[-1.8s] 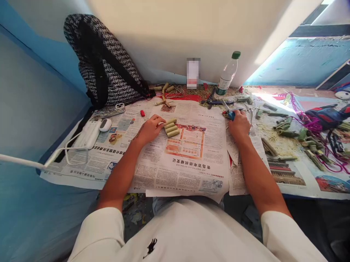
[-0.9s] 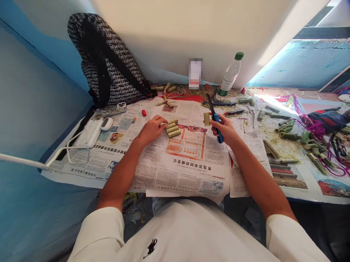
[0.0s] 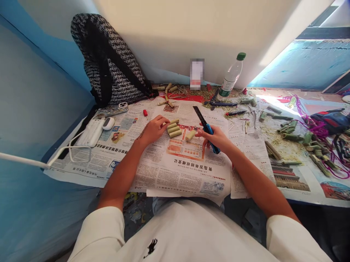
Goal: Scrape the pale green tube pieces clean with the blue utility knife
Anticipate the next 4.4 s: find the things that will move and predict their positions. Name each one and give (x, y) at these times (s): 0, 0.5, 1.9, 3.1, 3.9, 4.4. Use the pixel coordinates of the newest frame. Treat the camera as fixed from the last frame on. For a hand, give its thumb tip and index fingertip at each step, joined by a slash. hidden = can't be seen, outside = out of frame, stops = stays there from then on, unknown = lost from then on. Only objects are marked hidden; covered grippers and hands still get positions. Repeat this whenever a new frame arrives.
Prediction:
blue utility knife: (207, 129) (208, 128) (199, 135) (201, 133) (202, 142) (202, 134)
pale green tube piece: (190, 135) (184, 134) (172, 110) (177, 112) stops
left hand: (168, 124)/(170, 124) (185, 141)/(186, 133) (172, 108)/(175, 110) (181, 112)/(182, 112) (184, 114)/(184, 114) (183, 116)/(181, 114)
right hand: (197, 132)/(198, 128) (200, 131)/(201, 126) (196, 135)/(195, 139) (198, 136)/(199, 136) (195, 135)/(199, 147) (196, 135)/(201, 141)

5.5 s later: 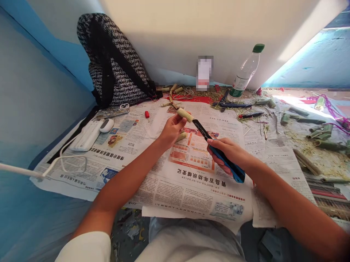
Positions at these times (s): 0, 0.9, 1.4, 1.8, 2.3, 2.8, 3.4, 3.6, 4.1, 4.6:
blue utility knife: (217, 149) (215, 137) (216, 146) (216, 150) (215, 148) (218, 141) (232, 122) (235, 121) (234, 120) (224, 115)
pale green tube piece: (185, 114) (184, 116) (184, 117) (184, 117) (183, 114) (204, 131) (214, 119) stops
left hand: (192, 118)/(189, 116) (190, 116)/(190, 114) (192, 117)/(189, 116) (191, 118)/(189, 115) (189, 118)/(187, 108) (189, 124)/(193, 123) (187, 123)/(190, 119) (183, 120)/(187, 116) (173, 115)/(174, 108) (178, 115)/(179, 113)
right hand: (206, 141)/(214, 155) (211, 139)/(215, 143) (206, 141)/(215, 154) (205, 141)/(213, 155) (206, 140)/(210, 154) (212, 143)/(216, 145) (227, 128)/(229, 127) (228, 128)/(229, 123) (222, 125)/(223, 120) (217, 124)/(219, 117)

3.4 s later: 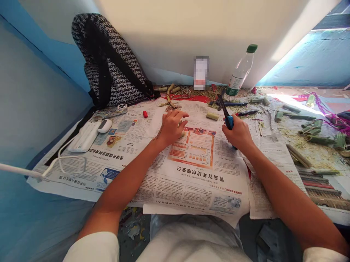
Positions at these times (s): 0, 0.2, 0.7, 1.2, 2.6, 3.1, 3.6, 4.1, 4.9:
blue utility knife: (228, 120) (231, 119) (230, 118) (221, 114) (221, 127) (219, 130) (217, 132) (217, 147) (224, 131)
pale green tube piece: (212, 116) (212, 116) (212, 116) (212, 116) (183, 118) (185, 118) (186, 121) (186, 119) (185, 126)
left hand: (185, 122)/(188, 118) (181, 119)/(184, 115) (171, 114)/(172, 108) (176, 114)/(177, 112) (185, 121)/(186, 116) (186, 121)/(189, 117) (187, 122)/(190, 120) (183, 118)/(190, 116) (181, 128)/(189, 127)
right hand: (224, 126)/(226, 125) (225, 126)/(225, 121) (219, 124)/(220, 118) (214, 122)/(216, 115) (214, 128)/(225, 134) (212, 131)/(223, 138) (212, 134)/(221, 139) (204, 137)/(214, 150) (216, 130)/(219, 132)

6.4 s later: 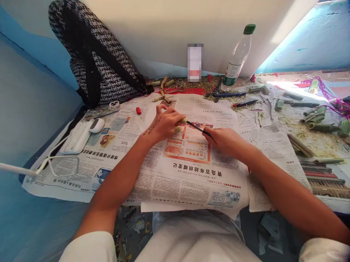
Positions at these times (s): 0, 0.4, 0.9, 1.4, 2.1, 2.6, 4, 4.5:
blue utility knife: (213, 138) (213, 137) (212, 142) (218, 125) (219, 134) (219, 147) (219, 125) (219, 124)
pale green tube piece: (182, 120) (182, 121) (180, 113) (179, 129) (179, 124) (185, 121) (187, 125) (175, 121)
left hand: (179, 123)/(186, 121) (180, 124)/(186, 121) (177, 112)/(184, 109) (177, 131)/(183, 131) (177, 127)/(185, 125) (183, 123)/(189, 121) (194, 125)/(193, 122) (180, 126)/(181, 115)
right hand: (204, 135)/(204, 136) (203, 135)/(204, 140) (198, 130)/(202, 140) (214, 126)/(208, 128) (210, 133)/(208, 133) (198, 141)/(207, 145) (211, 117)/(213, 127) (210, 118)/(213, 127)

